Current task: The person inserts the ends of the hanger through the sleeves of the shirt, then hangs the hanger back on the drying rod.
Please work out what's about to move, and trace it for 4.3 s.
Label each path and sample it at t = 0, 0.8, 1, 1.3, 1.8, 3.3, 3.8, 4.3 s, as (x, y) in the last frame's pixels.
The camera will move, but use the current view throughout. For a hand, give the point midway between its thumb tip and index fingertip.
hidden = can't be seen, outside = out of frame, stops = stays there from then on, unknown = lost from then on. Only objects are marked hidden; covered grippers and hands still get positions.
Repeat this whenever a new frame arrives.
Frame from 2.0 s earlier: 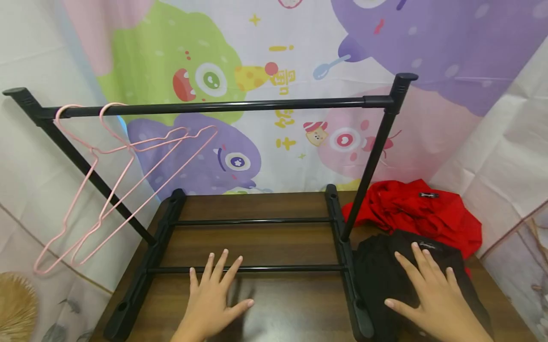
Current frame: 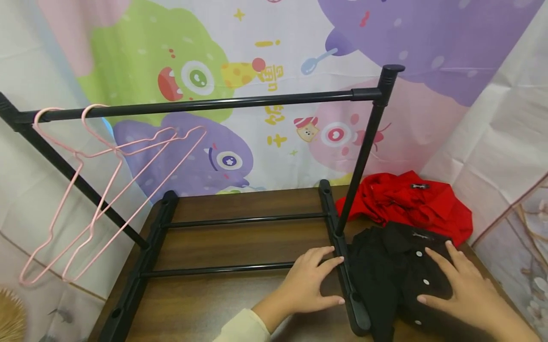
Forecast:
black button-up shirt: (411, 281) (410, 282) (406, 281) (404, 280) (395, 277) (360, 276) (364, 278) (363, 281)
left hand: (339, 273) (376, 277) (380, 278) (383, 279) (383, 276) (335, 272) (346, 260) (339, 268)
right hand: (411, 267) (413, 273) (409, 273) (404, 274) (392, 276) (353, 269) (368, 266) (362, 275)

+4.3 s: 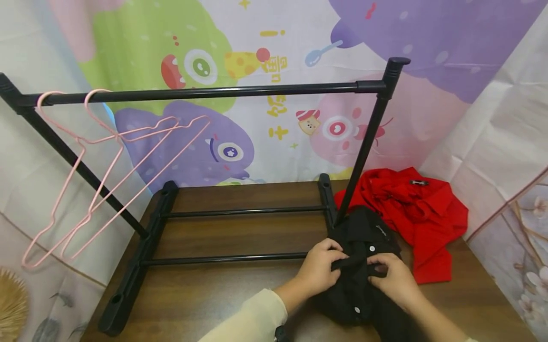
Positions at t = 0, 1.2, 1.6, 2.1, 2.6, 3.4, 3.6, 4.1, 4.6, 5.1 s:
black button-up shirt: (360, 272) (301, 268) (284, 268) (280, 273) (281, 276) (281, 276) (280, 277) (278, 276) (279, 277) (278, 270)
left hand: (337, 259) (260, 254) (236, 253) (227, 266) (228, 274) (228, 274) (227, 270) (243, 232) (255, 222) (245, 209)
right hand: (360, 266) (306, 262) (295, 253) (300, 266) (310, 269) (311, 270) (310, 270) (303, 238) (296, 231) (304, 215)

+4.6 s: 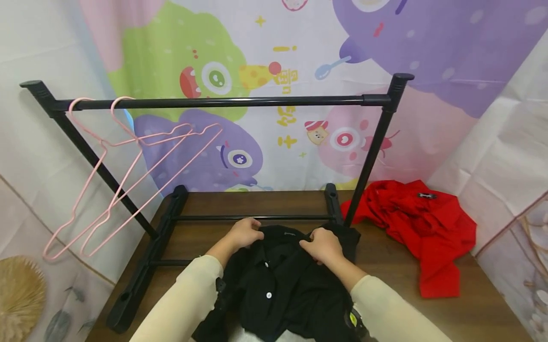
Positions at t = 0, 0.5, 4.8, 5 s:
pink wire hanger: (145, 167) (145, 167) (162, 167) (186, 176)
left hand: (261, 228) (252, 215) (253, 234) (253, 233)
right hand: (302, 238) (309, 223) (149, 171) (178, 181)

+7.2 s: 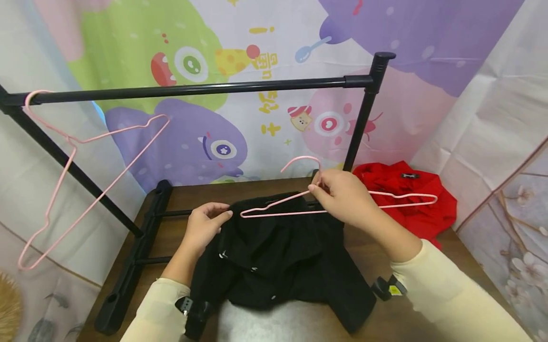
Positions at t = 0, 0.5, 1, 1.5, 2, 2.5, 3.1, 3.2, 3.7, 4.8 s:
black button-up shirt: (276, 256) (274, 260) (273, 262) (273, 260) (272, 262) (271, 262) (272, 259) (270, 259) (265, 257) (262, 255)
pink wire hanger: (324, 198) (281, 211) (268, 212) (266, 205) (264, 205) (264, 204) (259, 203) (258, 204) (249, 203) (249, 211)
left hand: (231, 209) (239, 205) (238, 206) (240, 205) (239, 208) (236, 210) (230, 209) (229, 209) (219, 207) (215, 211)
right hand: (307, 191) (274, 205) (259, 201) (257, 194) (255, 193) (262, 188) (305, 227) (303, 230) (310, 223) (328, 206)

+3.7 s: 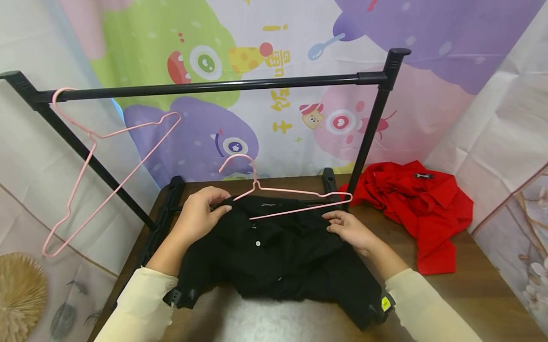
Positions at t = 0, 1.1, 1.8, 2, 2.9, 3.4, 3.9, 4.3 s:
black button-up shirt: (274, 253) (272, 250) (273, 250) (275, 249) (281, 230) (281, 222) (280, 223) (285, 227)
pink wire hanger: (259, 199) (260, 207) (266, 200) (276, 201) (281, 182) (263, 173) (253, 171) (271, 181)
left hand: (230, 202) (227, 206) (238, 205) (245, 204) (249, 182) (233, 173) (226, 173) (239, 176)
right hand: (320, 221) (338, 204) (333, 192) (319, 198) (295, 223) (360, 177) (368, 196) (345, 184)

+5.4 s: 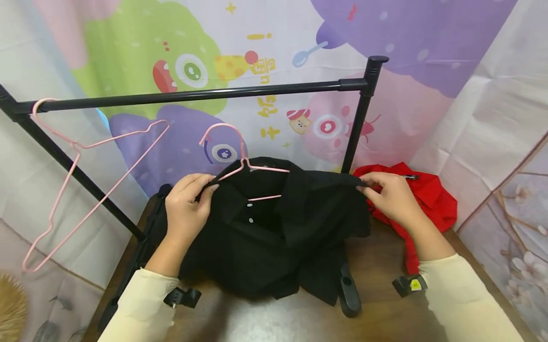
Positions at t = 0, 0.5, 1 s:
pink wire hanger: (247, 180) (260, 185) (274, 178)
left hand: (217, 179) (228, 182) (236, 174)
right hand: (351, 184) (341, 185) (324, 189)

